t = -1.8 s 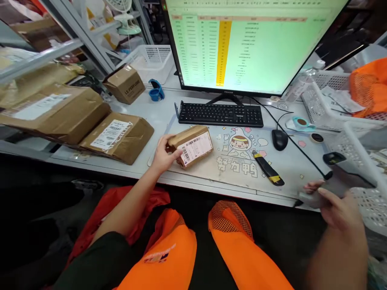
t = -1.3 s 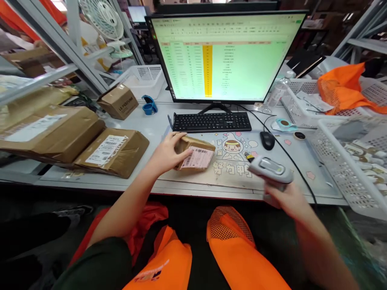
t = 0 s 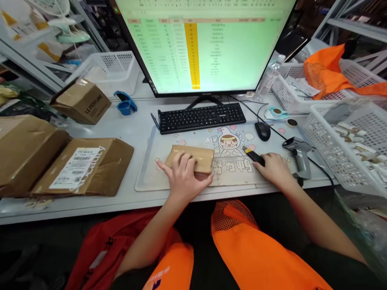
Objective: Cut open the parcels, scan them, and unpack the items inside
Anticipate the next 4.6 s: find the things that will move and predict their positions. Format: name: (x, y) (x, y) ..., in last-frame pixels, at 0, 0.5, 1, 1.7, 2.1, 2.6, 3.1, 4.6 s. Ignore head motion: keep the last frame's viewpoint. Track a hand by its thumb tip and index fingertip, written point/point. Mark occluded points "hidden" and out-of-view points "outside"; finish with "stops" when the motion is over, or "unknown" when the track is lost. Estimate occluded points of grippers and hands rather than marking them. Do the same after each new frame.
small cardboard box: (191, 161) (190, 163) (188, 164) (177, 171) (176, 172) (174, 181) (193, 173) (197, 173)
black and yellow utility knife: (255, 157) (232, 188) (230, 176) (235, 181) (218, 185) (220, 161) (207, 192) (232, 177)
left hand: (208, 172)/(197, 164) (206, 176)/(199, 158) (205, 178)/(200, 160) (163, 174)/(168, 167) (197, 183)/(182, 173) (191, 198)/(171, 183) (194, 186)/(188, 182) (203, 183)/(196, 159)
right hand: (254, 157)/(259, 154) (229, 190)/(225, 173) (227, 177)/(222, 163) (237, 180)/(233, 167) (220, 187)/(215, 173) (219, 166)/(218, 154) (222, 193)/(216, 177) (239, 175)/(234, 165)

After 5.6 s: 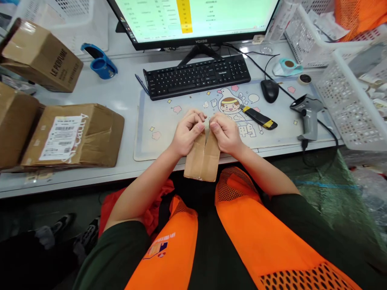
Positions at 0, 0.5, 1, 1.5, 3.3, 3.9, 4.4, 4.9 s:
small cardboard box: (203, 153) (201, 152) (195, 164) (220, 119) hidden hidden hidden hidden
bubble wrap pouch: hidden (203, 150) (195, 160) hidden (222, 111) (211, 125) (198, 123) (259, 140)
left hand: (207, 123)/(198, 130) (183, 132)/(181, 128) (188, 190)/(167, 186) unknown
right hand: (212, 124)/(214, 133) (227, 134)/(222, 132) (217, 143)/(212, 140) (216, 167)/(223, 128) (317, 159)/(311, 150) (215, 140)/(215, 110) (234, 125)/(229, 108) (263, 145)/(260, 121)

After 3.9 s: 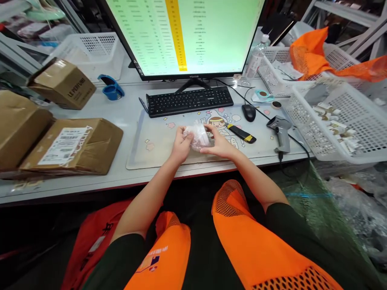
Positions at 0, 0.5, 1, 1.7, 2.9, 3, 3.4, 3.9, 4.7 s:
gray barcode scanner: (281, 131) (281, 131) (281, 131) (284, 133) (267, 127) (271, 133) stops
bubble wrap pouch: (197, 137) (187, 136) (234, 148) hidden hidden hidden hidden hidden hidden
round white cosmetic jar: hidden (214, 138) (216, 136) (219, 134) (208, 132) (220, 141) (200, 155) (185, 173) (192, 175)
round white jar lid: hidden (213, 137) hidden hidden (211, 132) (225, 143) (202, 154) (187, 170) (214, 156)
left hand: (195, 132)/(189, 133) (176, 129)/(168, 131) (227, 150)/(236, 137) (218, 145)/(221, 138) (201, 125)/(210, 124) (216, 138)/(220, 131) (191, 146)/(204, 142) (178, 157)/(197, 162) (181, 155)/(201, 160)
right hand: (200, 150)/(202, 126) (217, 138)/(215, 125) (238, 152)/(235, 134) (284, 138)/(298, 134) (253, 132)/(262, 122) (224, 147)/(233, 124) (192, 159)/(195, 140) (215, 144)/(215, 122) (214, 160)/(204, 140)

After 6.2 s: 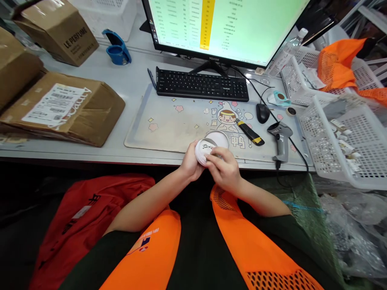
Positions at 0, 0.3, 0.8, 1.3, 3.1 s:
round white cosmetic jar: (206, 152) (195, 155) (202, 164) (216, 159) (268, 212)
round white jar lid: (218, 142) (210, 142) (215, 152) (217, 157) (254, 202)
round beauty-logo jar insert: (207, 150) (195, 151) (203, 163) hidden hidden
left hand: (197, 142)/(211, 143) (185, 140)/(202, 142) (198, 145)/(212, 152) (214, 149)/(221, 144) (266, 219)/(296, 220)
right hand: (211, 163)/(205, 156) (214, 186)/(208, 165) (214, 170)/(209, 140) (213, 174)/(215, 152) (276, 190)/(275, 183)

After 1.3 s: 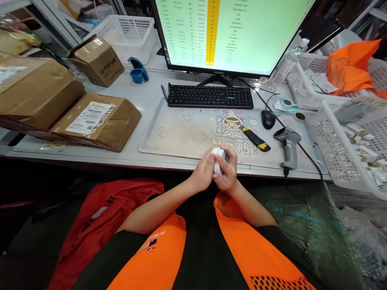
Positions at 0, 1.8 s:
round white cosmetic jar: (216, 162) (272, 219)
round white jar lid: (220, 161) (259, 210)
left hand: (214, 152)/(223, 149) (271, 227)/(302, 229)
right hand: (214, 176)/(215, 155) (282, 196)/(279, 189)

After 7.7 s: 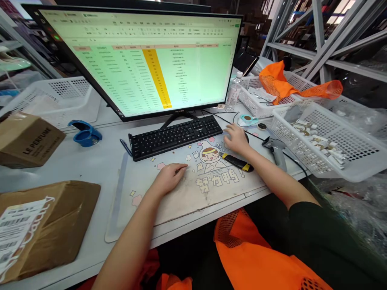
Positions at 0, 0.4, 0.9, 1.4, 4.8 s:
medium taped cardboard parcel: (39, 226) (39, 226) (39, 226) (39, 226) (137, 204)
left hand: (185, 168)/(188, 167) (184, 169)/(189, 168) (182, 169)/(188, 167) (184, 170)/(190, 168) (132, 236)/(120, 223)
right hand: (224, 136)/(223, 129) (207, 135)/(207, 133) (189, 134)/(186, 125) (201, 143)/(200, 137) (258, 147)/(261, 142)

